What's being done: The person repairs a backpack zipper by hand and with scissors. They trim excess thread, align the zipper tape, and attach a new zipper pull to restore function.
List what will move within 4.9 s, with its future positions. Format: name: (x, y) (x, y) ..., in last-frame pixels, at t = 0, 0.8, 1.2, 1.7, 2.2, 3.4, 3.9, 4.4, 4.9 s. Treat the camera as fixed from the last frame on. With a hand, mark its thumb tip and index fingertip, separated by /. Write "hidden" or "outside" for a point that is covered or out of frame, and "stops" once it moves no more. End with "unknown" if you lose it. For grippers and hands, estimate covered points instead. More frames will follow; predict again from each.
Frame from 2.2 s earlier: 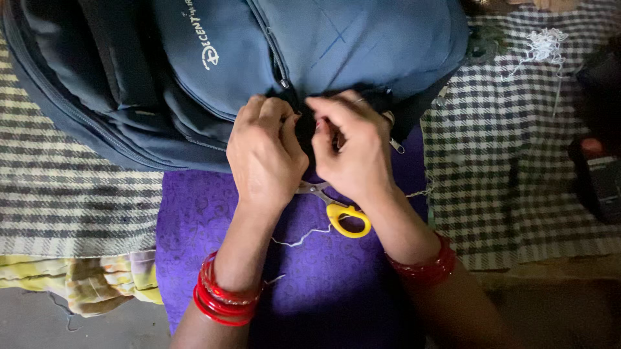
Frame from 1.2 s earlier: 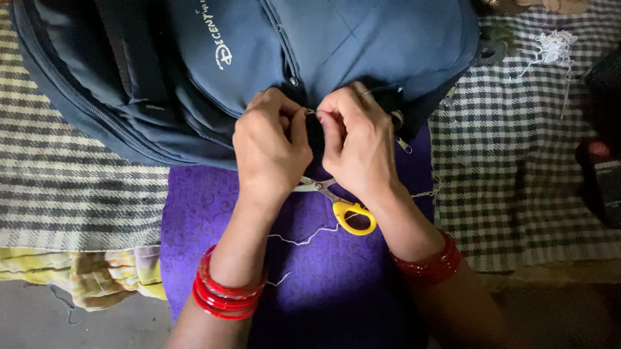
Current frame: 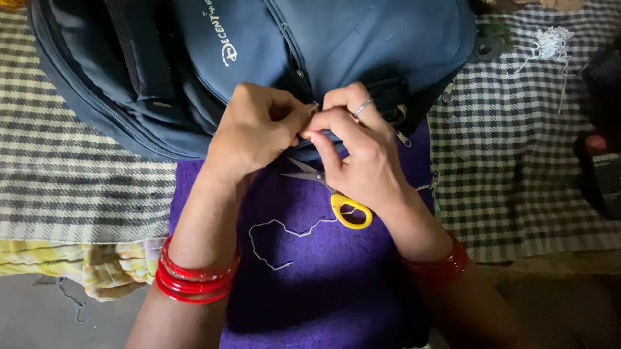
blue backpack: (257, 60) (257, 60) (257, 60) (257, 60) (257, 60) (271, 53) (249, 44) (260, 52) (243, 49)
yellow-handled scissors: (337, 194) (350, 173) (390, 155) (350, 143) (343, 149) (451, 165) (449, 149) stops
left hand: (310, 110)/(308, 121) (295, 124)/(300, 123) (298, 128)/(303, 128) (299, 133)/(302, 130) (302, 145)/(307, 142) (256, 81)/(203, 71) (230, 106)/(201, 97) (271, 121)/(265, 99) (313, 139)/(309, 119)
right hand: (307, 130)/(315, 123) (366, 189)/(367, 169) (407, 158)/(404, 168) (369, 159)/(393, 151) (347, 170)/(373, 152) (438, 108)/(440, 100) (302, 66)/(292, 52) (298, 55)/(295, 49) (285, 73)/(284, 65)

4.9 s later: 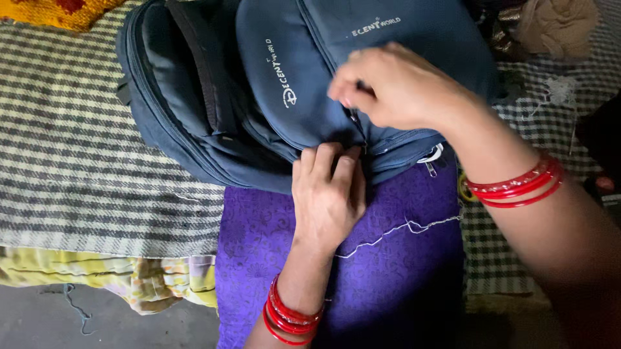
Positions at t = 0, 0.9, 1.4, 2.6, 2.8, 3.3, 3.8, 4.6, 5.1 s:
left hand: (358, 167)/(357, 149) (347, 182)/(350, 181) (410, 114)/(385, 96) (370, 120)/(352, 105) (369, 124)/(353, 109) (368, 133)/(350, 119) (369, 141)/(352, 128) (369, 144)/(351, 130) (371, 151)/(354, 140)
right hand: (337, 108)/(335, 100) (366, 142)/(359, 128) (383, 69)/(385, 52) (365, 120)/(366, 105) (363, 120)/(371, 104) (361, 122)/(363, 113) (360, 106)/(361, 94) (348, 109)/(359, 97) (349, 89)/(354, 75)

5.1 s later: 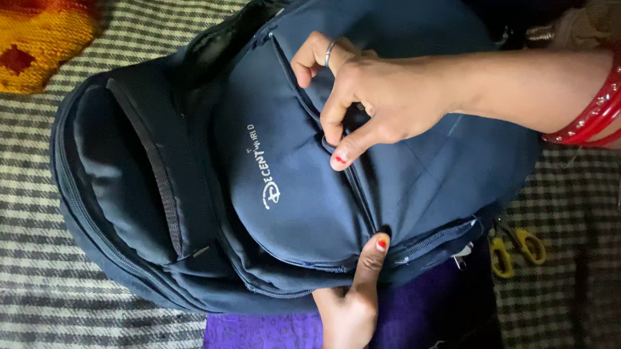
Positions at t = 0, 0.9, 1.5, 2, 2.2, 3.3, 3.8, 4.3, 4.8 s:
blue backpack: (286, 170) (300, 169) (298, 165) (323, 173) stops
long white thread: outside outside outside outside outside outside (436, 315) (424, 269) (449, 311)
silver zipper pull: (460, 262) (460, 262) (460, 262) (460, 262) (460, 262) (430, 219) (559, 213) stops
left hand: (378, 241)/(354, 217) (380, 243)/(360, 226) (372, 231)/(339, 210) (219, 336)/(219, 319) (188, 204)/(43, 165) outside outside (418, 304)/(418, 299) (483, 291)/(475, 292)
right hand: (343, 171)/(347, 151) (313, 114)/(313, 101) (312, 150)/(300, 109) (422, 233)/(436, 174) (495, 211)/(510, 194) (435, 238)/(445, 225) (524, 227)/(518, 205) (466, 232)/(462, 223) (472, 296)/(453, 284)

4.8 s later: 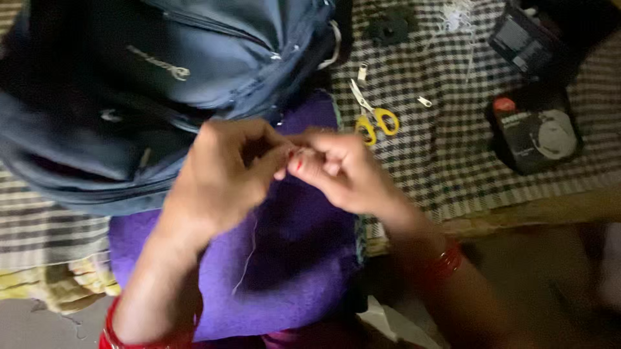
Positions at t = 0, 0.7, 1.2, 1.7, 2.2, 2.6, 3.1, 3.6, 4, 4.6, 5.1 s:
long white thread: (277, 179) (213, 192) (194, 98) (217, 63) (239, 55) (238, 59) (233, 54) (241, 66) (246, 61) (250, 65) (263, 53)
left hand: (286, 154)/(286, 159) (208, 165)/(212, 143) (173, 116)/(186, 118) (208, 54)/(214, 47) (203, 84)/(208, 81) (203, 66)/(192, 29) (211, 55)/(213, 53) (229, 67)/(228, 49) (234, 63)/(213, 65) (237, 61)/(230, 49) (240, 67)/(221, 65)
right hand: (296, 168)/(284, 161) (204, 152)/(203, 143) (214, 86)/(215, 82) (214, 72)/(197, 31) (249, 55)/(249, 53) (249, 56)/(251, 56) (243, 56)/(241, 54) (246, 66)/(245, 71) (254, 56)/(252, 56) (255, 53)/(253, 55) (280, 31)/(279, 36)

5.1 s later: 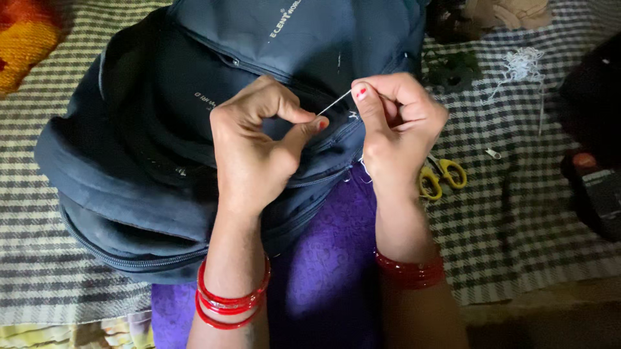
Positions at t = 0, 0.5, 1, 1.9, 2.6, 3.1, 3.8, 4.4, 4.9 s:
blue backpack: (238, 111) (238, 111) (238, 111) (241, 131) (261, 132) (265, 129) (270, 131) (263, 134) (270, 149)
long white thread: (335, 103) (386, 172) (385, 165) (392, 173) (392, 173) (392, 173) (392, 173) hidden hidden
left hand: (322, 121)/(305, 121) (91, 86)/(63, 74) (78, 104)/(58, 78) (365, 148)/(354, 134) (354, 256)/(334, 239) (373, 165)/(367, 137) (370, 168)/(374, 143) (119, 66)/(27, 35) (177, 110)/(155, 104)
right hand: (359, 82)/(358, 87) (473, 72)/(476, 83) (347, 164)/(327, 119) (429, 65)/(423, 87) (394, 131)/(394, 118) (388, 139)/(391, 127) (399, 134)/(406, 124) (374, 197)/(396, 167) (335, 144)/(368, 122)

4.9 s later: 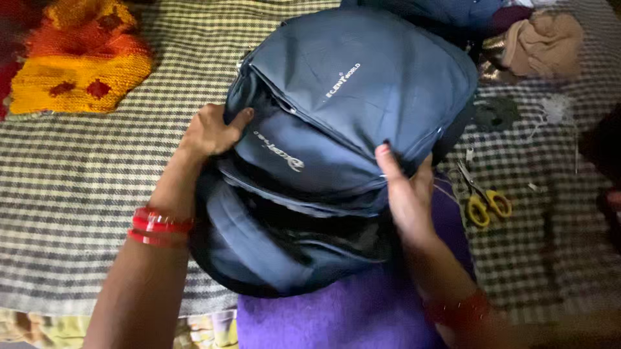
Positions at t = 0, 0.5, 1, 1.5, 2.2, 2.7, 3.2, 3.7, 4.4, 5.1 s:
blue backpack: (325, 150) (301, 187) (305, 210) (317, 245) (317, 245) (278, 178) (308, 147) (327, 121) (281, 147) (276, 172)
purple cushion: (344, 310) (344, 310) (344, 310) outside (346, 300) stops
left hand: (250, 115)/(230, 110) (245, 217)/(246, 240) (310, 273)/(296, 239) outside outside/(153, 344) (193, 143)/(188, 128) (272, 152)/(260, 148) (249, 132)/(244, 123) (258, 222)/(230, 202) (215, 213)/(220, 212)
right hand: (385, 147)/(413, 130) (351, 81)/(339, 75) (447, 119)/(447, 90) (461, 307)/(491, 286) (479, 340)/(523, 274) (377, 157)/(387, 108) (466, 170)/(441, 135) (258, 176)/(261, 144) (275, 216)/(283, 212) (264, 226)/(260, 212)

